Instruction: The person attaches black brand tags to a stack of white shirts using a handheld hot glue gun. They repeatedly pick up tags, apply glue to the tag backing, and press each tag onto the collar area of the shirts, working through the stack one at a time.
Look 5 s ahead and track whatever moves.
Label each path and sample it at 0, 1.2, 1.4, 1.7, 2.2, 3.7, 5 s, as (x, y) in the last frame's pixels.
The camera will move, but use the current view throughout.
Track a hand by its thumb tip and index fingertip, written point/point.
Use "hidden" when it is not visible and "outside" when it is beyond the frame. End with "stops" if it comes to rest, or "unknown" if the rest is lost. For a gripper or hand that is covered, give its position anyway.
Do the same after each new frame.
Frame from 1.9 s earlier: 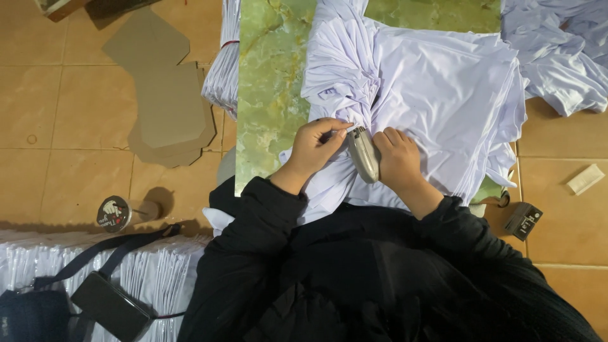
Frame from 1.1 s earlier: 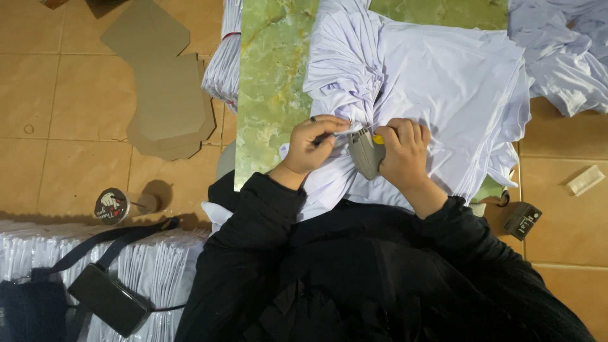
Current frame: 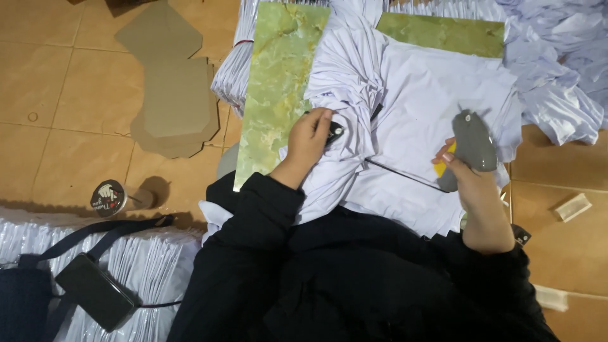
grey and yellow tagging gun: (468, 147) (461, 145) (461, 144) (465, 137) (436, 147) (421, 187) (421, 187)
black Rial brand tag: (334, 131) (242, 120) stops
white shirt: (334, 171) (297, 152) (300, 148) (280, 125) stops
white shirt: hidden hidden hidden (338, 169) (331, 167) (336, 163) (350, 163)
left hand: (328, 113)/(335, 118) (242, 128)/(243, 123) (247, 119)/(239, 105) (344, 160)/(344, 137) (333, 173)/(341, 168) (350, 199)/(362, 194) (371, 143)/(361, 144)
right hand: (445, 153)/(447, 144) (466, 139)/(445, 138) (470, 140)/(446, 136) (450, 146)/(452, 141) (435, 158)/(467, 135) (389, 127)/(388, 124) (393, 140)/(389, 144)

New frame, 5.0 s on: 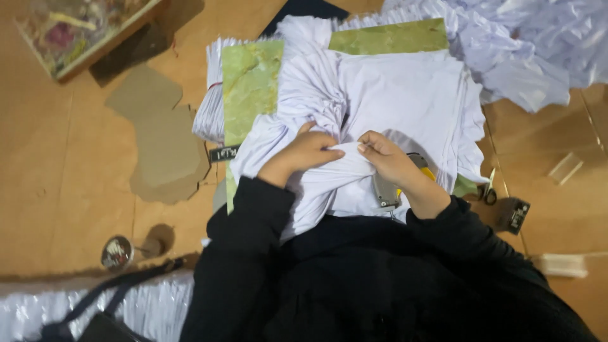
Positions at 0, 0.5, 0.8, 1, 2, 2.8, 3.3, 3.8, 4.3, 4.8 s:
black Rial brand tag: hidden hidden hidden hidden hidden hidden (403, 111) (406, 105) (413, 95) (413, 105)
white shirt: (328, 176) (325, 183) (321, 182) (321, 182) (316, 182) stops
left hand: (342, 154)/(334, 156) (334, 154)/(331, 160) (315, 143)/(322, 146) (315, 141)/(322, 149) (314, 143)/(318, 153) (313, 143)/(318, 152) (316, 143)/(319, 154) (316, 142)/(318, 155) (317, 144)/(304, 157) (316, 143)/(304, 157)
right hand: (362, 146)/(360, 150) (369, 152)/(362, 150) (432, 143)/(429, 137) (389, 147)/(384, 146) (334, 127)/(335, 102) (346, 128)/(350, 127) (422, 108)/(429, 108) (413, 112)/(425, 108) (425, 111)/(430, 112) (427, 115)/(433, 117)

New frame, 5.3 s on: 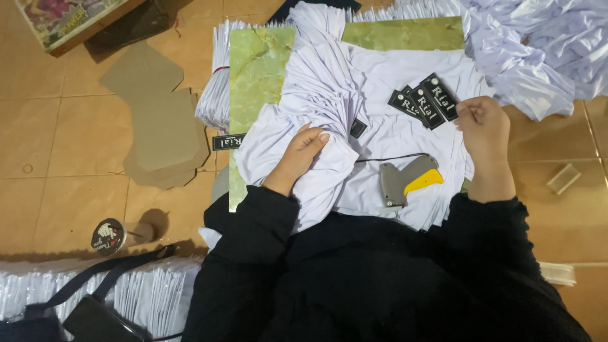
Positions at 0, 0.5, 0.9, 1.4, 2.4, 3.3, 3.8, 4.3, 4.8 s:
grey and yellow tagging gun: (409, 179) (409, 179) (409, 179) (409, 179) (471, 145) (353, 177) (347, 169) stops
black Rial brand tag: (441, 97) (349, 155) (343, 157) (351, 159) (351, 158) (347, 150) (351, 147) stops
white shirt: (325, 175) (320, 182) (318, 181) (320, 185) stops
left hand: (329, 135)/(314, 147) (326, 133)/(329, 146) (326, 134)/(333, 141) (334, 148)/(335, 140) (334, 146)/(334, 144) (337, 153)/(336, 138) (332, 148)/(337, 140) stops
right hand: (462, 107)/(461, 109) (368, 171)/(361, 166) (360, 173)/(351, 163) (422, 170)/(408, 155) (479, 150)/(474, 133) (363, 190)/(363, 170) (360, 180)/(361, 162) (357, 175)/(357, 158) (353, 176)/(357, 157)

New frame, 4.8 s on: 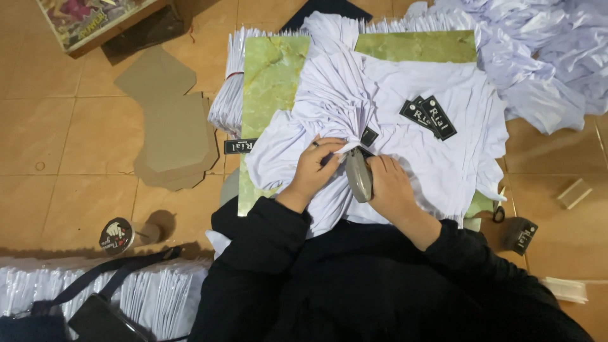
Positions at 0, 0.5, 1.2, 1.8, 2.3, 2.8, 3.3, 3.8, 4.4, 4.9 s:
grey and yellow tagging gun: (359, 175) (358, 178) (361, 176) (365, 173) (361, 171) (361, 176) (384, 172) (439, 179) (422, 158) (440, 162)
black Rial brand tag: (366, 152) (366, 156) (367, 151) (359, 155) (351, 157) (350, 162) (348, 167) (347, 170) (276, 145) (244, 151)
white shirt: (331, 195) (328, 199) (329, 196) (328, 195) (323, 194) (318, 191) (322, 193) (321, 191) (309, 177) (289, 157)
left hand: (339, 155)/(345, 147) (339, 156)/(345, 149) (341, 165)/(347, 151) (343, 173)/(346, 163) (335, 166)/(339, 164) (337, 161)/(334, 143) (339, 149)/(339, 148) (330, 145)/(333, 147) (250, 130)/(257, 120) (292, 187)/(295, 158)
right hand: (363, 183)/(368, 165) (362, 185)/(368, 168) (367, 176)/(368, 163) (369, 150)/(371, 155) (376, 154)/(371, 153) (369, 158)/(371, 159) (366, 187)/(377, 173) (423, 193)/(424, 155) (423, 168)/(449, 146) (370, 173)/(368, 166)

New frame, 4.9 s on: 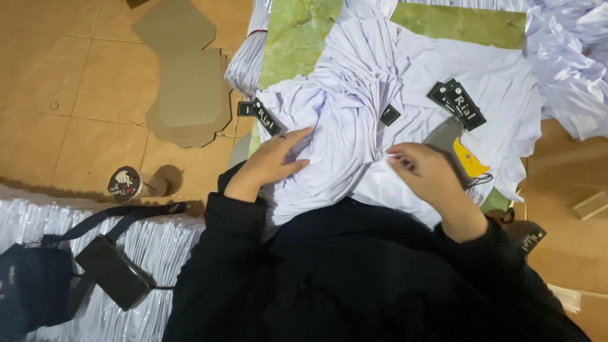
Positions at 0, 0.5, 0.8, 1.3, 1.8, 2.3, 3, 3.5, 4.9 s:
black Rial brand tag: hidden hidden hidden hidden hidden hidden (392, 123) (395, 125) (383, 154)
white shirt: hidden hidden (362, 118) (365, 130) (362, 130) (353, 165) (350, 165) (349, 167) (344, 173)
left hand: (305, 163)/(312, 133) (329, 141)/(330, 121) (369, 185)/(376, 144) (369, 179)/(381, 151) (369, 179)/(378, 154) (390, 125)/(415, 115) (367, 132)/(364, 135) (367, 127)/(360, 138) (367, 138)/(365, 136)
right hand: (388, 159)/(387, 151) (348, 121)/(350, 99) (385, 74)/(389, 80) (393, 116)/(392, 115) (377, 120)/(378, 118) (393, 121)/(386, 115) (408, 109)/(404, 111) (398, 130)/(403, 129) (405, 155)/(413, 150)

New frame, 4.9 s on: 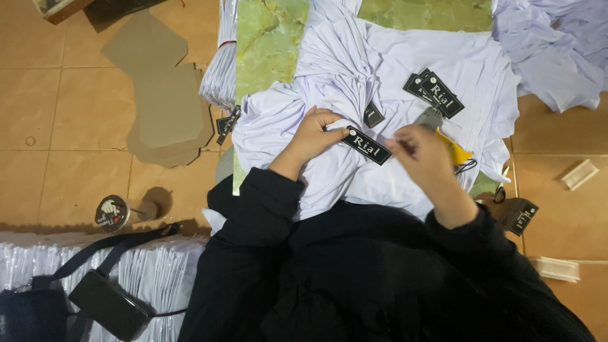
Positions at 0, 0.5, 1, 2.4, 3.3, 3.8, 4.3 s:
grey and yellow tagging gun: (442, 138) (433, 136) (369, 156) (356, 157) (352, 159) (354, 157) (358, 157)
black Rial brand tag: (366, 145) (368, 143) (370, 138) (369, 135) (369, 137) (371, 136) (371, 133)
right hand: (388, 144)/(396, 138) (434, 159)/(452, 131) (367, 176)/(375, 157) (361, 175)/(368, 151) (360, 174)/(364, 151) (361, 173)/(366, 150) (364, 165)/(368, 150)

